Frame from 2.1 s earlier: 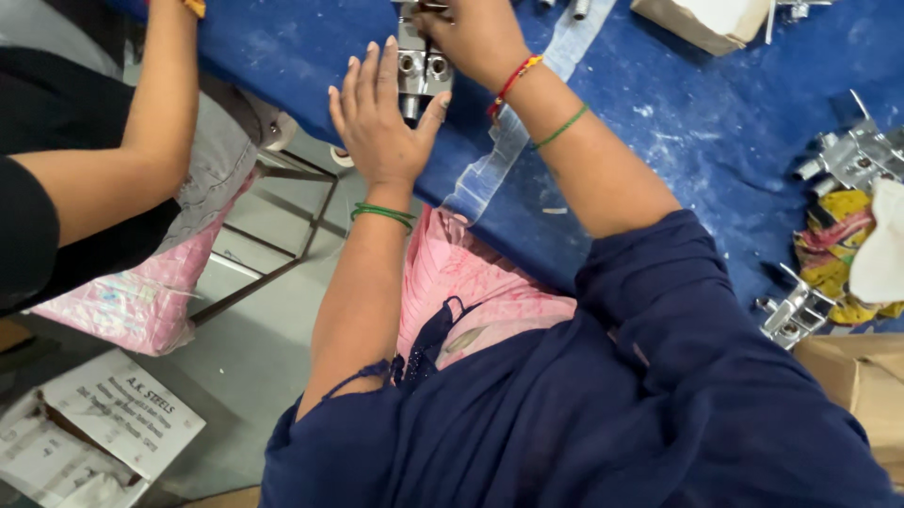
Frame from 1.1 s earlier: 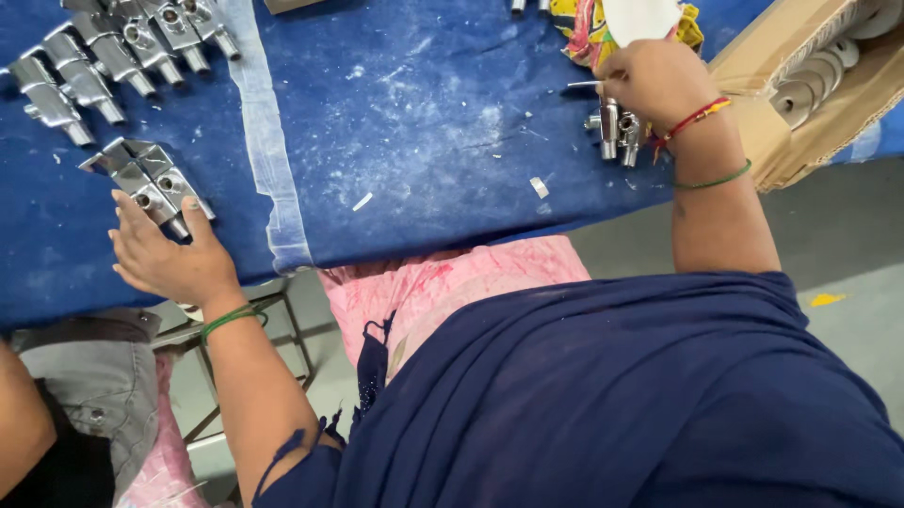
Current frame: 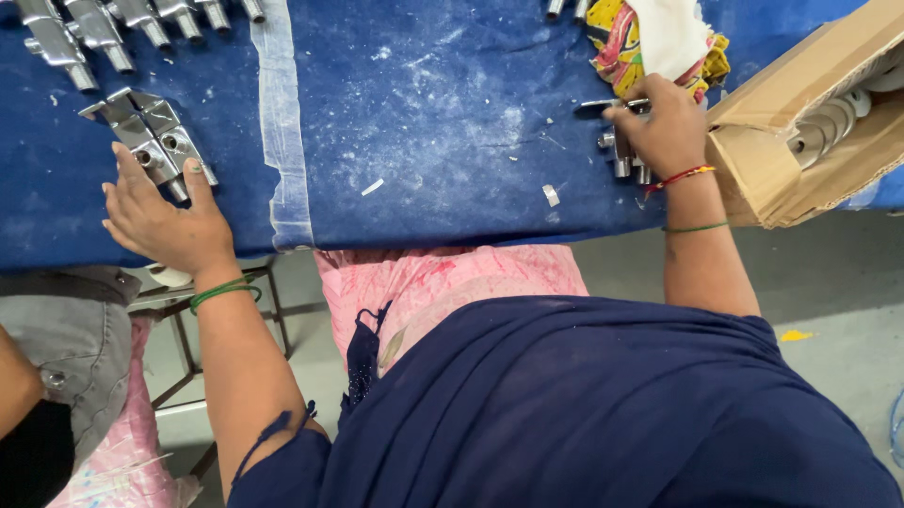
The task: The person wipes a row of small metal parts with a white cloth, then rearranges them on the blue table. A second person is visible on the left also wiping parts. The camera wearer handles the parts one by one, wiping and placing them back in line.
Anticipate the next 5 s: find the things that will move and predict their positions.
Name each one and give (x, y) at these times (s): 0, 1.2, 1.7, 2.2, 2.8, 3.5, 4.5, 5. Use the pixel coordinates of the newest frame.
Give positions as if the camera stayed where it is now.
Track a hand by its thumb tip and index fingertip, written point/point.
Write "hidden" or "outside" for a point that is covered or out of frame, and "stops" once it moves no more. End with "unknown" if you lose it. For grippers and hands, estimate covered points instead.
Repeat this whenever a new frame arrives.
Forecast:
pair of chrome angle valves: (630, 144) (376, 136) hidden hidden (206, 146) (224, 135) stops
left hand: (198, 163)/(119, 148) (182, 166)/(126, 172) (179, 183)/(134, 189) (182, 183)/(130, 186) (194, 186)/(113, 180) (196, 183)/(115, 177) (206, 177)/(128, 166) (203, 178)/(126, 168)
right hand: (610, 114)/(632, 101) (363, 94)/(358, 87) unknown

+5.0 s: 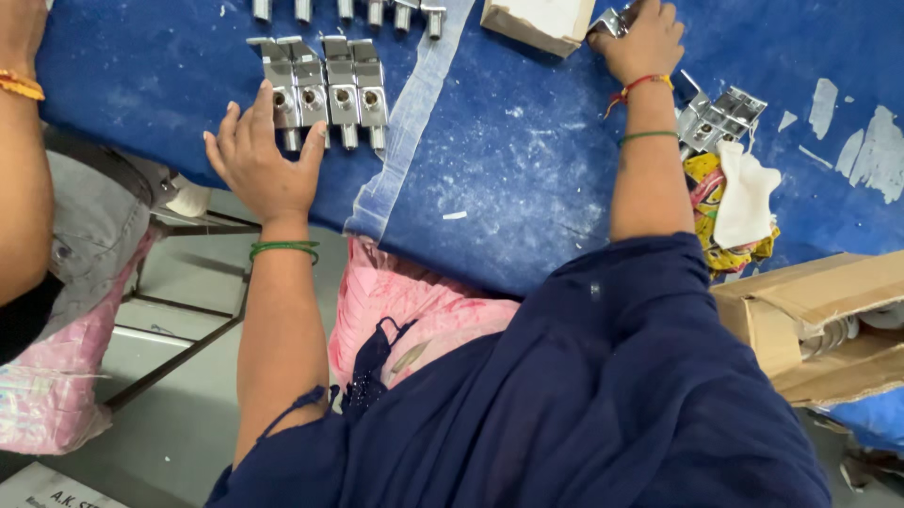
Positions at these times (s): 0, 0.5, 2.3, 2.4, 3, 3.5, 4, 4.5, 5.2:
chrome angle valve: (607, 24) (564, 149) (401, 91) stops
chrome angle valve: (626, 17) (583, 142) (558, 158) (553, 158) (530, 158) (427, 94) (427, 85) stops
left hand: (324, 126)/(264, 83) (320, 128)/(260, 86) (313, 133)/(255, 97) (314, 132)/(254, 96) (316, 129)/(255, 91) (316, 135)/(259, 93) (321, 132)/(250, 87) (342, 129)/(288, 79) (334, 133)/(290, 83)
right hand: (593, 40)/(637, 9) (552, 156)/(598, 118) (437, 75)/(447, 52) (464, 102)/(470, 73) (529, 127)/(533, 119) (431, 57)/(433, 49) (476, 108)/(479, 73) (684, 133)/(693, 117) (673, 90)/(708, 84)

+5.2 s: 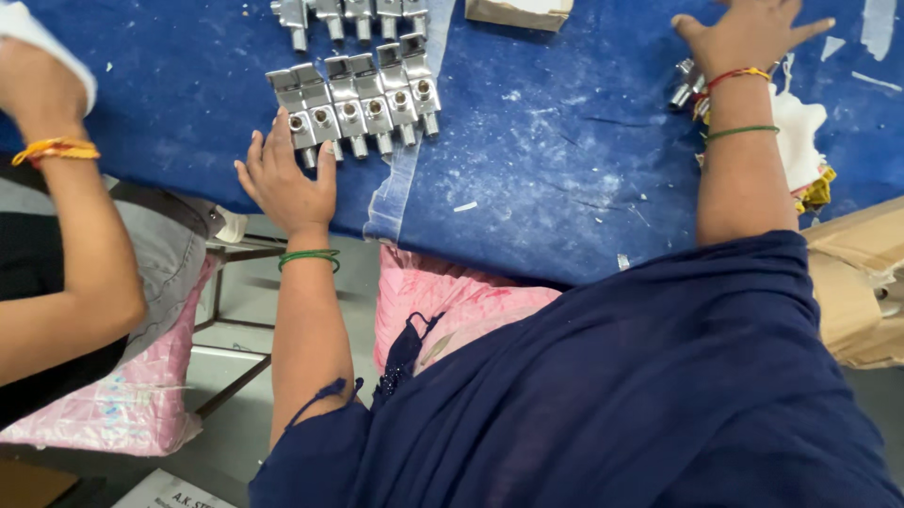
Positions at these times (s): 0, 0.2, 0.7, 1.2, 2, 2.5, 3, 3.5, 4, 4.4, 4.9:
bunch of three chrome valves: (695, 79) (695, 79) (715, 72) (726, 71) (583, 132) (465, 86) (455, 74) (453, 71) (453, 75) (452, 75) (447, 68)
left hand: (330, 149)/(281, 112) (328, 149)/(280, 113) (325, 148)/(278, 115) (323, 148)/(277, 116) (315, 148)/(269, 115) (315, 150)/(267, 119) (314, 147)/(259, 118) (313, 145)/(261, 117) (311, 149)/(257, 120) (312, 149)/(258, 120) (310, 142)/(246, 116)
right hand: (683, 29)/(725, 11) (677, 29)/(697, 15) (738, 39)/(738, 25) (759, 54)/(770, 37) (587, 90)/(589, 85) (448, 45)/(445, 39) (465, 46)/(470, 8) (532, 64)/(530, 45) (469, 34)/(477, 24) (470, 39)/(478, 9) (557, 122)/(576, 83)

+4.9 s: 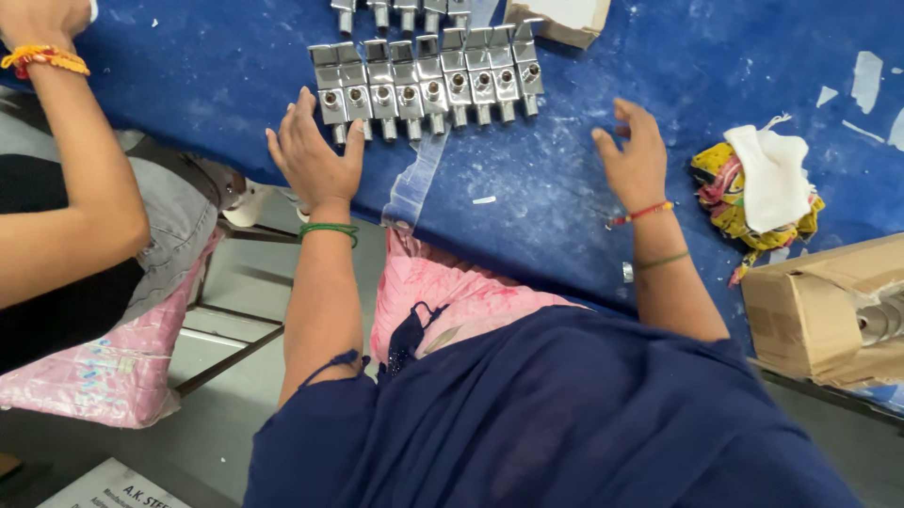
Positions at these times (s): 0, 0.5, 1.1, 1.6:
left hand: (360, 125)/(304, 91) (338, 117)/(285, 87) (343, 175)/(309, 148) (506, 215)/(495, 182)
right hand: (595, 137)/(617, 103) (597, 215)/(611, 192) (599, 222)/(614, 200) (601, 223)/(612, 203)

